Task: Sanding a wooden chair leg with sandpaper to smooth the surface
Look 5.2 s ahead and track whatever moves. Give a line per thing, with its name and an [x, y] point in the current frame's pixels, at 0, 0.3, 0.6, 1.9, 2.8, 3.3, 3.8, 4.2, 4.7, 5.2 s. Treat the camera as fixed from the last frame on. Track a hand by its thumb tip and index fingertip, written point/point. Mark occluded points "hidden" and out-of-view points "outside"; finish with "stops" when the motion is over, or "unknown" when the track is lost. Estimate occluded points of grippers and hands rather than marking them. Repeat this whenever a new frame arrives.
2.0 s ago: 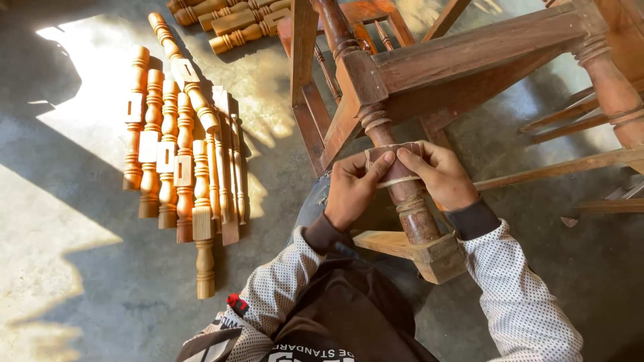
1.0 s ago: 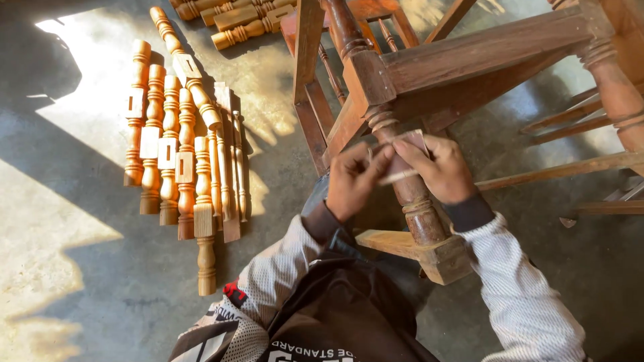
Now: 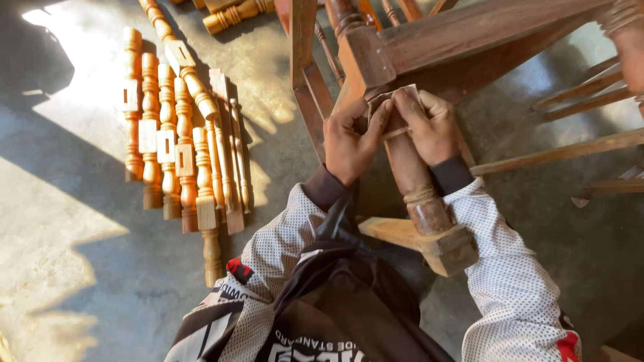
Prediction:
small piece of reddish-brown sandpaper: [393, 113] [403, 129] [406, 157] [388, 137] [416, 196] [431, 219] [432, 218] [439, 213] [438, 222] [438, 209]
left hand: [387, 106]/[367, 136] [397, 124]/[379, 154] [403, 141]/[385, 169] [385, 124]/[368, 153] [416, 192]/[394, 222] [419, 223]/[411, 231] [423, 218]/[420, 226] [431, 213]/[425, 221] [431, 221]/[418, 230] [434, 212]/[418, 217]
right hand: [387, 88]/[398, 121] [399, 110]/[398, 130] [408, 130]/[406, 152] [390, 117]/[398, 145] [419, 171]/[423, 205] [435, 216]/[428, 213] [424, 213]/[429, 218] [429, 211]/[432, 208] [431, 220]/[427, 213] [433, 204]/[444, 211]

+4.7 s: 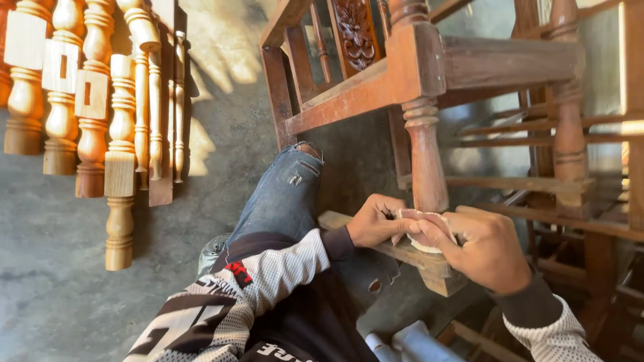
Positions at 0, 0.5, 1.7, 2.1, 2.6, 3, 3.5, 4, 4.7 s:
small piece of reddish-brown sandpaper: [427, 229] [428, 216] [405, 129] [404, 124] [411, 140] [409, 135] [419, 111] [422, 129] [423, 138]
left hand: [415, 226]/[400, 233] [420, 217]/[402, 220] [399, 124]/[383, 139] [400, 124]/[383, 127] [404, 141]/[387, 151] [399, 137]/[378, 140] [412, 118]/[388, 124] [424, 130]/[397, 133] [426, 141]/[391, 147]
right hand: [425, 229]/[420, 220] [428, 212]/[435, 219] [408, 116]/[408, 125] [399, 116]/[424, 137] [412, 128]/[433, 146] [408, 120]/[434, 140] [408, 103]/[418, 119] [413, 118]/[418, 128] [413, 121]/[415, 131]

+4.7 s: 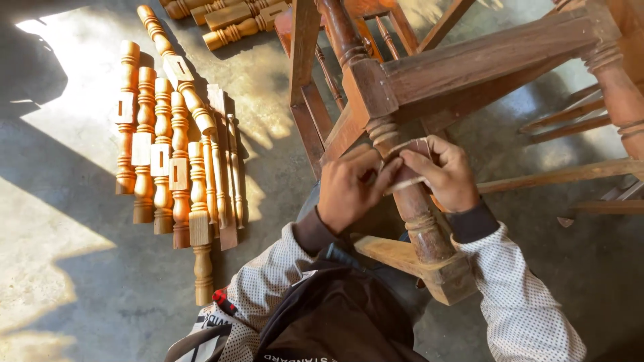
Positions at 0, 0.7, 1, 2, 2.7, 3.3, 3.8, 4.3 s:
small piece of reddish-brown sandpaper: [408, 164] [398, 171] [396, 168] [383, 177] [384, 192] [369, 164] [371, 177] [403, 181]
left hand: [403, 166]/[375, 177] [399, 168]/[375, 174] [398, 168]/[371, 180] [373, 173]/[360, 184] [387, 194]/[373, 204] [370, 166]/[360, 173] [371, 178]/[360, 186] [393, 180]/[378, 196]
right hand: [399, 150]/[407, 159] [395, 159]/[404, 166] [393, 162]/[400, 170] [384, 165]/[409, 179] [382, 183]/[408, 186] [364, 156]/[388, 163] [367, 173]/[391, 173] [401, 170]/[431, 171]

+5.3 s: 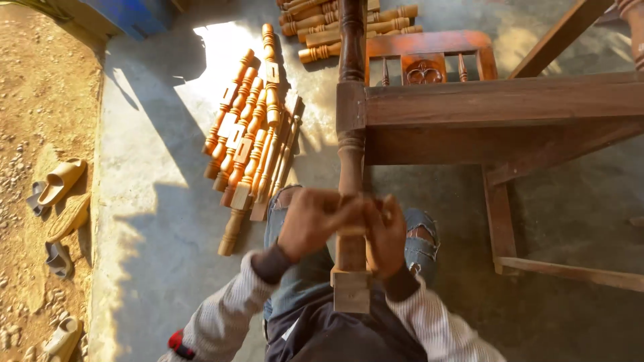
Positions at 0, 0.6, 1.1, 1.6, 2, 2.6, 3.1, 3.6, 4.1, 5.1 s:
small piece of reddish-brown sandpaper: [356, 214] [357, 199] [363, 235] [358, 237] [365, 236] [370, 242] [371, 249] [362, 219] [365, 200] [360, 168]
left hand: [362, 203]/[329, 225] [362, 188]/[331, 208] [373, 227]/[334, 244] [358, 231]/[319, 245] [359, 231]/[343, 250] [360, 236]/[339, 260] [369, 240]/[341, 269] [364, 208]/[338, 237] [367, 181]/[340, 208] [361, 162]/[332, 187]
right hand: [370, 198]/[378, 210] [362, 194]/[363, 194] [362, 224]/[362, 225] [368, 229]/[383, 242] [375, 233]/[382, 235] [378, 239]/[397, 248] [379, 234]/[395, 247] [370, 205]/[388, 225] [375, 187]/[389, 203] [362, 165]/[370, 181]

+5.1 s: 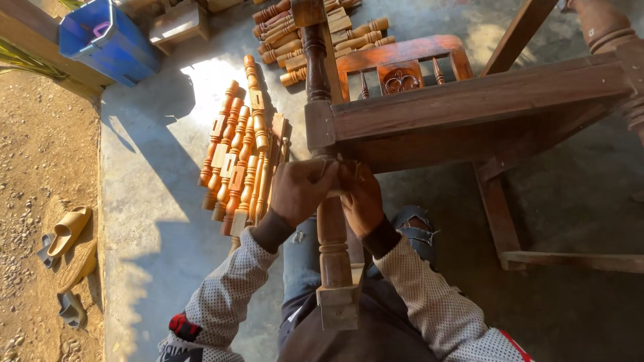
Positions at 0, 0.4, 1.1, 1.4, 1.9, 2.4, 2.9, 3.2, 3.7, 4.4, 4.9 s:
small piece of reddish-brown sandpaper: [337, 176] [341, 181] [346, 258] [351, 215] [344, 256] [340, 248] [347, 228] [336, 171] [339, 191] [508, 244] [541, 278]
left hand: [336, 170]/[312, 199] [341, 171]/[313, 191] [343, 255]/[319, 280] [350, 206]/[323, 233] [342, 248]/[304, 274] [333, 246]/[314, 267] [344, 220]/[324, 249] [334, 160]/[322, 193] [332, 185]/[321, 217] [261, 117]/[287, 135] [336, 325]/[370, 296]
right hand: [341, 172]/[351, 187] [350, 169]/[359, 180] [352, 254]/[361, 255] [350, 198]/[367, 215] [346, 247]/[365, 258] [351, 243]/[368, 248] [353, 218]/[375, 228] [340, 160]/[359, 171] [340, 179]/[363, 188] [535, 255]/[520, 251] unknown

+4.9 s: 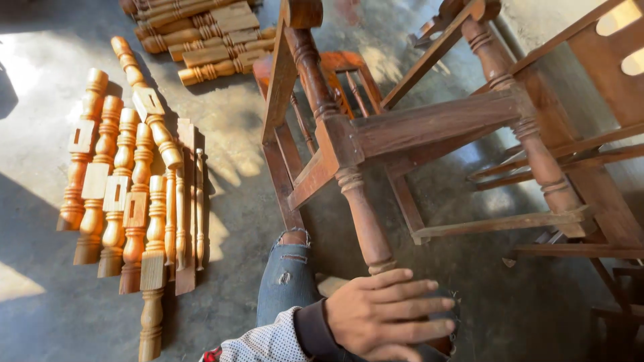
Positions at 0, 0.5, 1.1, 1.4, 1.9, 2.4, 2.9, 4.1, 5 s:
small piece of reddish-brown sandpaper: [506, 256] [536, 283] [443, 307] [436, 291] [417, 261] [447, 269] [417, 248] [428, 258] hidden
left hand: [411, 335]/[431, 297] [407, 309]/[426, 266] [490, 159]/[461, 161] [465, 153]/[449, 151] [470, 150]/[454, 149] [476, 137]/[458, 139] [474, 134]/[459, 134] [463, 139]/[448, 141] [470, 135]/[455, 135]

